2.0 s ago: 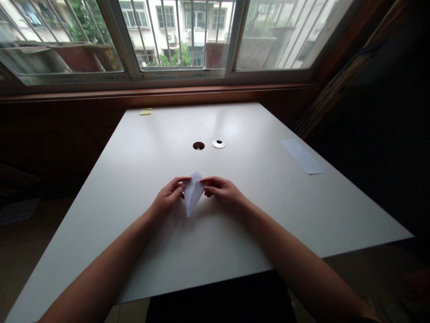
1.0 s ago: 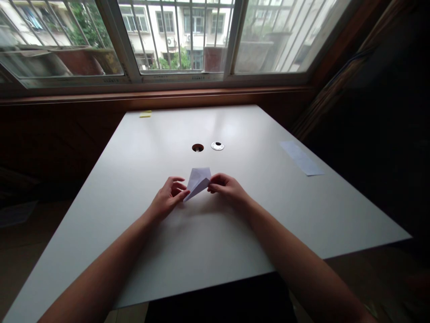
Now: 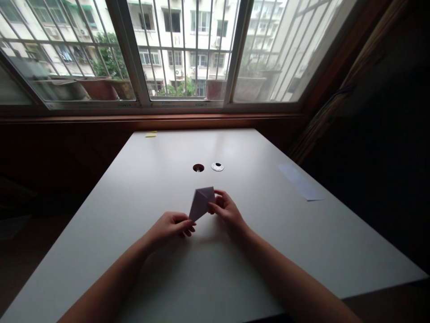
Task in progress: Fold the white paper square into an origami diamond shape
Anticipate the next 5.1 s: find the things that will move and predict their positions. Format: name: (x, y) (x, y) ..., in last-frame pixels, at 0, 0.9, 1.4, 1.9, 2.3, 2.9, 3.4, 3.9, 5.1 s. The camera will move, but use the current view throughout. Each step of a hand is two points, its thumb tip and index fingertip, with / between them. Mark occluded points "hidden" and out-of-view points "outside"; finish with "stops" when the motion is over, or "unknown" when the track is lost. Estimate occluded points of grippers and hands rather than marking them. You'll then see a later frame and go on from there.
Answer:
folded white origami paper: (202, 202) (206, 187) (208, 191) (213, 195) (217, 193) (222, 189) (220, 190) (216, 191) (200, 206)
left hand: (194, 222)/(195, 228) (203, 203)/(203, 209) (208, 209)/(208, 216) (210, 216)/(208, 225) (209, 215)/(208, 224) (206, 210)/(206, 217) (206, 209)/(205, 216) (208, 215)/(206, 220) (194, 197)/(195, 195)
right hand: (210, 203)/(211, 192) (211, 191)/(213, 190) (209, 198)/(211, 201) (210, 198)/(209, 203) (214, 194)/(212, 196) (219, 189)/(218, 190) (217, 191)/(215, 192) (213, 195)/(214, 201) (208, 199)/(205, 196)

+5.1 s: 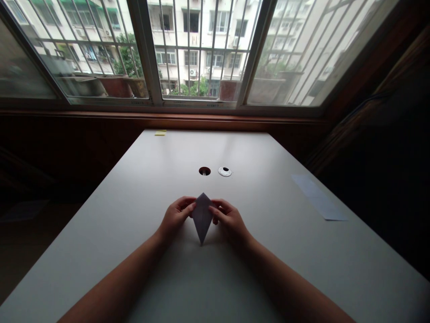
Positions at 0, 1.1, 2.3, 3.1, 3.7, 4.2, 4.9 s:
folded white origami paper: (202, 215) (205, 198) (206, 203) (204, 210) (203, 213) (202, 211) (202, 209)
left hand: (197, 205)/(199, 202) (197, 209)/(199, 199) (191, 201)/(191, 192) (196, 205)/(198, 199) (194, 208)/(193, 204) (199, 209)/(193, 202) (204, 218)/(194, 201)
right hand: (212, 209)/(209, 204) (216, 206)/(214, 202) (215, 204)/(219, 190) (212, 208)/(212, 201) (213, 205)/(217, 208) (211, 209)/(214, 205) (212, 209)/(210, 205)

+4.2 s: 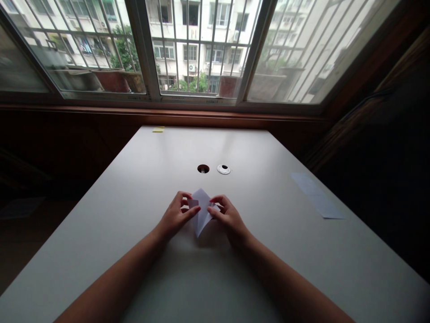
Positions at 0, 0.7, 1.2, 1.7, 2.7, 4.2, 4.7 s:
left hand: (198, 208)/(191, 201) (202, 217)/(192, 199) (193, 207)/(191, 195) (188, 202)/(191, 193) (186, 198)/(191, 193) (192, 208)/(195, 193) (199, 223)/(208, 223)
right hand: (210, 208)/(212, 203) (211, 208)/(209, 203) (213, 204)/(210, 199) (217, 200)/(212, 197) (221, 197)/(212, 196) (218, 202)/(213, 194) (217, 207)/(209, 200)

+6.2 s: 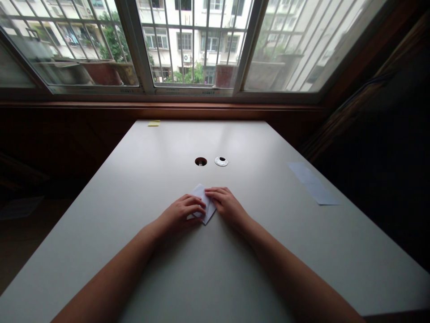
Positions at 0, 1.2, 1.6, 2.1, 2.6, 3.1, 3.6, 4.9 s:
folded white origami paper: (204, 203) (203, 203) (204, 204) (203, 204) (203, 203) (199, 199) (199, 200) (197, 192)
left hand: (202, 221)/(205, 215) (198, 216)/(202, 217) (198, 216)/(202, 218) (200, 218)/(202, 217) (197, 215)/(201, 215) (194, 209)/(198, 206) (187, 201)/(187, 200) (185, 200)/(185, 199)

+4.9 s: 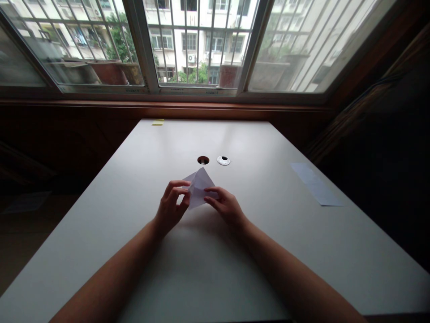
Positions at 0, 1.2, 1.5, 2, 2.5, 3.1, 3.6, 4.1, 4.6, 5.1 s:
folded white origami paper: (199, 188) (203, 196) (205, 197) (210, 198) (210, 199) (210, 199) (209, 197) (209, 197) (207, 200) (205, 196)
left hand: (188, 196)/(188, 195) (190, 187)/(194, 181) (192, 190)/(197, 182) (197, 206)/(199, 185) (198, 206)/(199, 186) (198, 207)/(199, 185) (198, 206)/(198, 184) (199, 208)/(202, 188) (199, 209)/(204, 194) (195, 203)/(198, 196)
right hand: (207, 198)/(205, 192) (211, 199)/(209, 200) (209, 204)/(207, 206) (210, 203)/(210, 198) (220, 185)/(212, 192) (223, 187)/(215, 194) (215, 198)/(211, 188) (215, 195)/(214, 196) (211, 200)/(206, 193) (206, 207)/(201, 194)

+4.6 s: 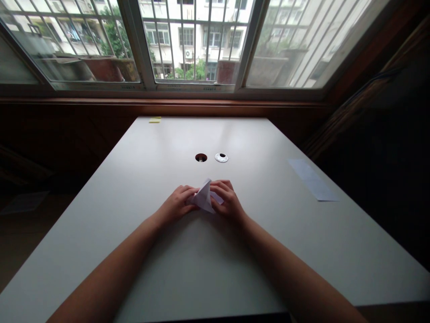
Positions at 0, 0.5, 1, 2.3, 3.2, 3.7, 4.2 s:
left hand: (197, 206)/(202, 191) (193, 200)/(197, 193) (192, 198)/(194, 195) (190, 195)/(193, 193) (193, 198)/(190, 194) (192, 197)/(190, 197) (192, 197)/(190, 198)
right hand: (209, 197)/(204, 191) (204, 205)/(199, 192) (206, 204)/(203, 190) (208, 200)/(213, 177) (206, 202)/(205, 201) (206, 200)/(210, 176) (206, 200)/(214, 186)

